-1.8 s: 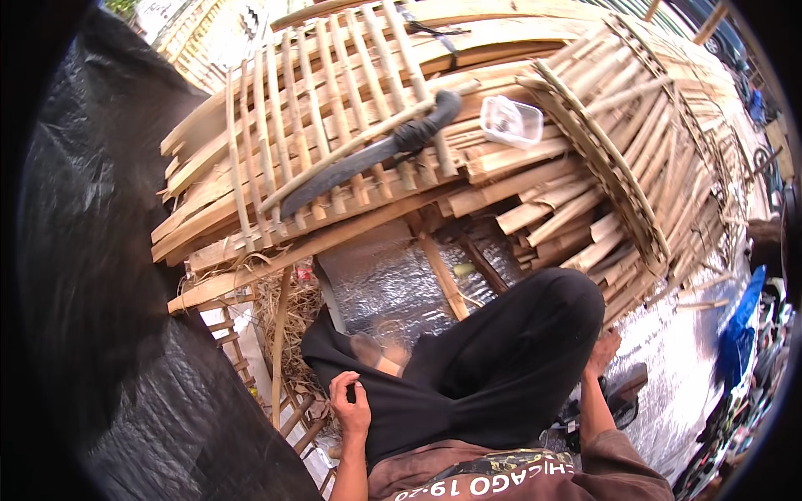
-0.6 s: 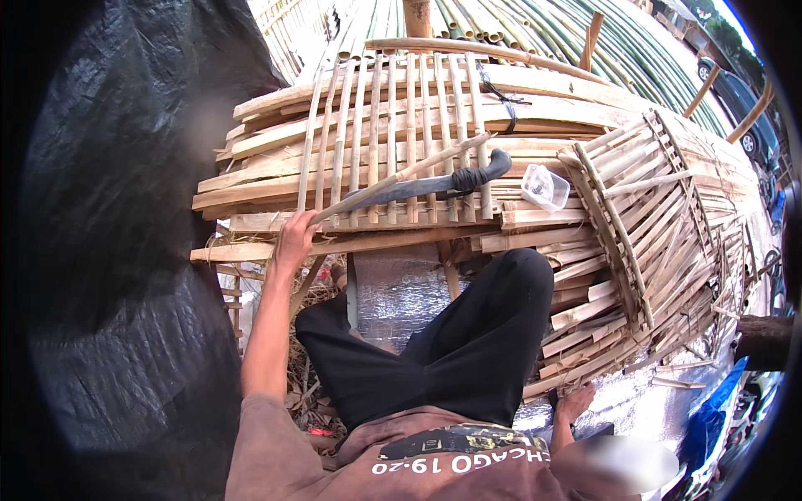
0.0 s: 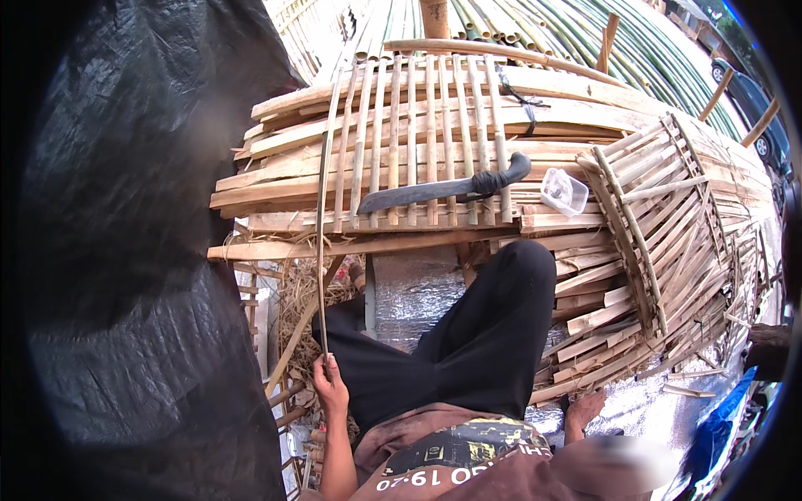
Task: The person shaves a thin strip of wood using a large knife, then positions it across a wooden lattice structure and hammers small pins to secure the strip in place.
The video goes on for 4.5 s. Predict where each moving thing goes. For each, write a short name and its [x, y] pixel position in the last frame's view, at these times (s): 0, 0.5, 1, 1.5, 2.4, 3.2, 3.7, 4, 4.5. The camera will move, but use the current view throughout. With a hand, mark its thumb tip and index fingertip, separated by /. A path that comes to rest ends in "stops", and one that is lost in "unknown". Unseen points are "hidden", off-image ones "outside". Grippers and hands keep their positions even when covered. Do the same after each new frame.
thin bamboo strip: [321, 244] [335, 245] [330, 248] [321, 243] [249, 301] [198, 314] [187, 305] [186, 304] [190, 299]
large knife with black handle: [445, 189] [445, 189] [445, 189] [445, 188] [455, 208] [305, 279] [291, 291] [330, 272] [292, 285]
left hand: [329, 360]/[330, 358] [347, 356]/[360, 355] [348, 358]/[362, 358] [346, 354]/[358, 344] [235, 395]/[255, 353] [152, 353]/[180, 369] [138, 326]/[162, 350] [136, 320]/[159, 343] [141, 319]/[165, 342]
right hand: [589, 396]/[599, 389] [592, 393]/[597, 387] [548, 248]/[551, 232] [508, 183]/[498, 166] [512, 226]/[516, 208] [346, 315]/[349, 303] [341, 325]/[339, 308] [364, 308]/[364, 294] [340, 324]/[337, 306]

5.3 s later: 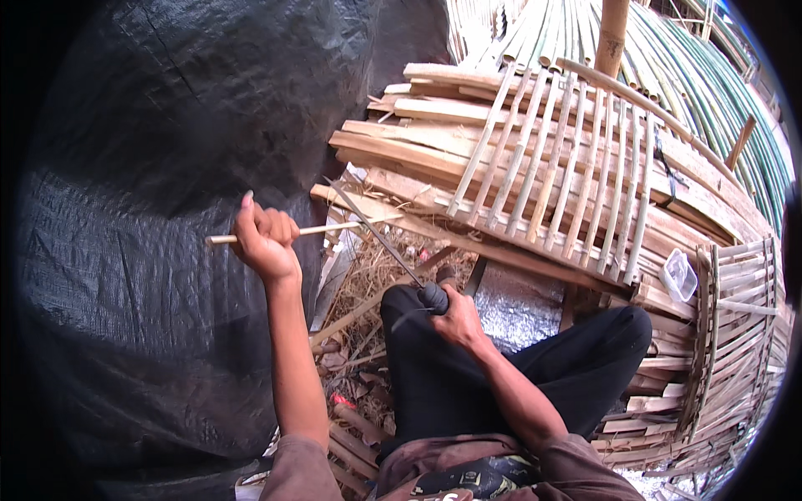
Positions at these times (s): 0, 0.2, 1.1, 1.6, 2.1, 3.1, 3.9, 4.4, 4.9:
thin bamboo strip: [313, 230] [316, 231] [325, 244] [327, 258] [324, 245] [333, 241] [336, 241] [347, 236] [336, 237]
large knife with black handle: [392, 252] [405, 256] [400, 255] [402, 261] [414, 263] [423, 258] [436, 263] [438, 264] [395, 266]
left hand: [241, 195]/[257, 238] [241, 197]/[256, 240] [258, 230]/[275, 275] [268, 258]/[281, 296] [261, 224]/[272, 266] [266, 232]/[283, 274] [263, 229]/[281, 271] [270, 230]/[284, 268] [242, 223]/[256, 259]
right hand: [431, 313]/[435, 291] [440, 310]/[444, 288] [443, 318]/[445, 299] [442, 320]/[443, 300] [447, 318]/[450, 299] [455, 313]/[458, 296] [457, 312]/[461, 295] [457, 309]/[463, 295] [434, 323]/[437, 299]

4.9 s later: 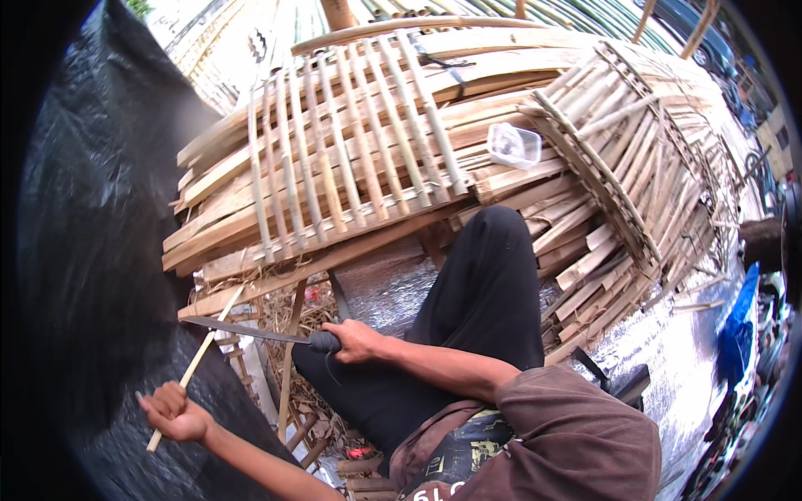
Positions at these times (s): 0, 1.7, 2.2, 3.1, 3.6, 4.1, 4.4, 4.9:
thin bamboo strip: [198, 358] [209, 356] [209, 371] [195, 384] [182, 377] [180, 373] [183, 378] [185, 380]
large knife with black handle: [269, 336] [296, 332] [310, 316] [257, 357] [251, 354] [271, 345] [274, 349] [259, 346]
left hand: [137, 399]/[167, 417] [163, 355]/[194, 372] [176, 402]/[209, 420] [191, 429]/[205, 436] [166, 424]/[189, 417] [168, 417]/[192, 410] [170, 427]/[195, 418] [175, 434]/[199, 421]
right hand: [336, 354]/[322, 334] [346, 370]/[348, 347] [371, 349]/[364, 322] [341, 380]/[322, 351] [337, 382]/[321, 361] [338, 372]/[330, 354] [339, 377]/[331, 361] [340, 370]/[331, 353]

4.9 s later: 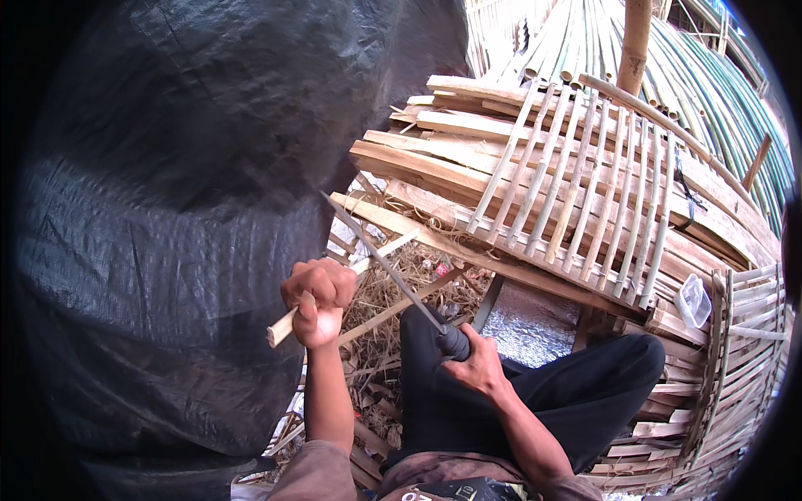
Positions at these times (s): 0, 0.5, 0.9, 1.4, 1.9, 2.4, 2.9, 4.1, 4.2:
thin bamboo strip: [357, 267] [364, 270] [369, 272] [372, 264] [367, 261] [376, 260] [356, 259] [374, 255] [372, 252]
large knife with black handle: [401, 283] [386, 290] [400, 284] [410, 285] [421, 280] [426, 272] [436, 290] [421, 281] [447, 293]
left hand: [301, 305]/[319, 306] [319, 311]/[330, 306] [340, 311]/[342, 309] [346, 302]/[345, 304] [332, 299]/[334, 299] [339, 297]/[339, 295] [284, 309]/[308, 260] [301, 319]/[336, 268] [297, 311]/[334, 263]
right hand: [448, 358]/[454, 340] [446, 359]/[451, 338] [452, 356]/[458, 337] [452, 357]/[458, 332] [456, 348]/[465, 328] [459, 342]/[469, 323] [455, 348]/[466, 323] [451, 352]/[461, 331] [457, 340]/[466, 323]

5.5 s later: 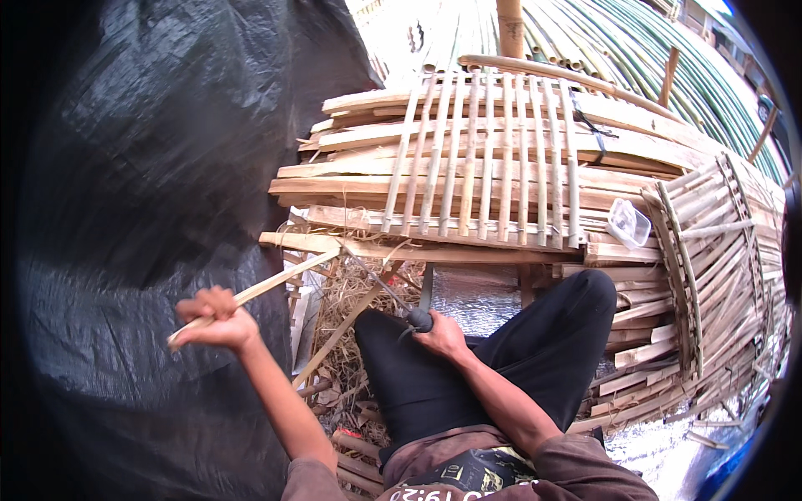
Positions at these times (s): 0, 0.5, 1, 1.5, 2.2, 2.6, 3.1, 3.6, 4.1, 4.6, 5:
thin bamboo strip: [261, 288] [235, 311] [264, 292] [273, 287] [268, 279] [220, 315] [360, 265] [433, 239] [419, 240] [437, 211] [462, 213]
large knife with black handle: [388, 291] [382, 289] [377, 288] [398, 284] [400, 301] [400, 288] [406, 314] [428, 320] [432, 302] [668, 220] [686, 230]
left hand: [172, 343]/[203, 312] [146, 431]/[162, 384] [180, 351]/[214, 314] [183, 354]/[219, 316] [213, 295]/[225, 261] [174, 317]/[158, 313] [438, 273]/[435, 254] [505, 267]/[514, 247] [450, 252]/[450, 208] [483, 237]/[504, 212] [522, 233]/[531, 217]
right hand: [415, 334]/[427, 318] [409, 335]/[422, 318] [412, 338]/[422, 320] [421, 327]/[433, 309] [418, 332]/[426, 314] [442, 328]/[450, 306] [447, 318]/[443, 310] [458, 326]/[458, 312] [462, 330]/[475, 310] [670, 296]/[683, 281] [693, 288]/[705, 271]

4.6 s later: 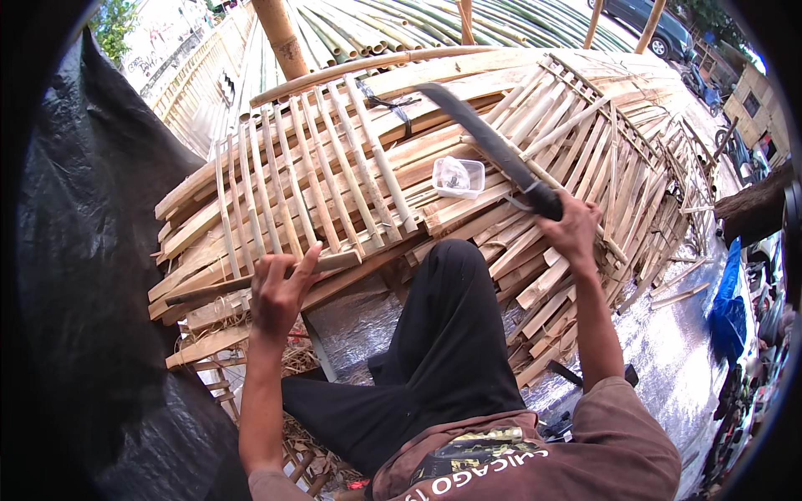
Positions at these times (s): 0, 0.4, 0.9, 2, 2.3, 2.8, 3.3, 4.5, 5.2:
thin bamboo strip: [261, 278] [302, 257] [318, 255] [322, 261] [322, 257] [322, 259] [322, 260] [324, 256] [327, 254]
large knife with black handle: [501, 153] [533, 148] [541, 153] stops
left hand: [316, 276]/[316, 246] [365, 243]/[365, 224] [385, 236]/[385, 218] [401, 230]/[404, 220] [400, 231]/[404, 219] [395, 232]/[402, 221] [396, 232]/[399, 221] [368, 263]/[359, 237] [368, 264]/[356, 237]
right hand: [541, 220]/[548, 198] [568, 194]/[574, 172] [423, 248]/[415, 223] [423, 251]/[418, 216] [424, 251]/[418, 217] [421, 251]/[418, 217] [421, 253]/[418, 218] [418, 254]/[417, 218] [466, 181]/[469, 169]

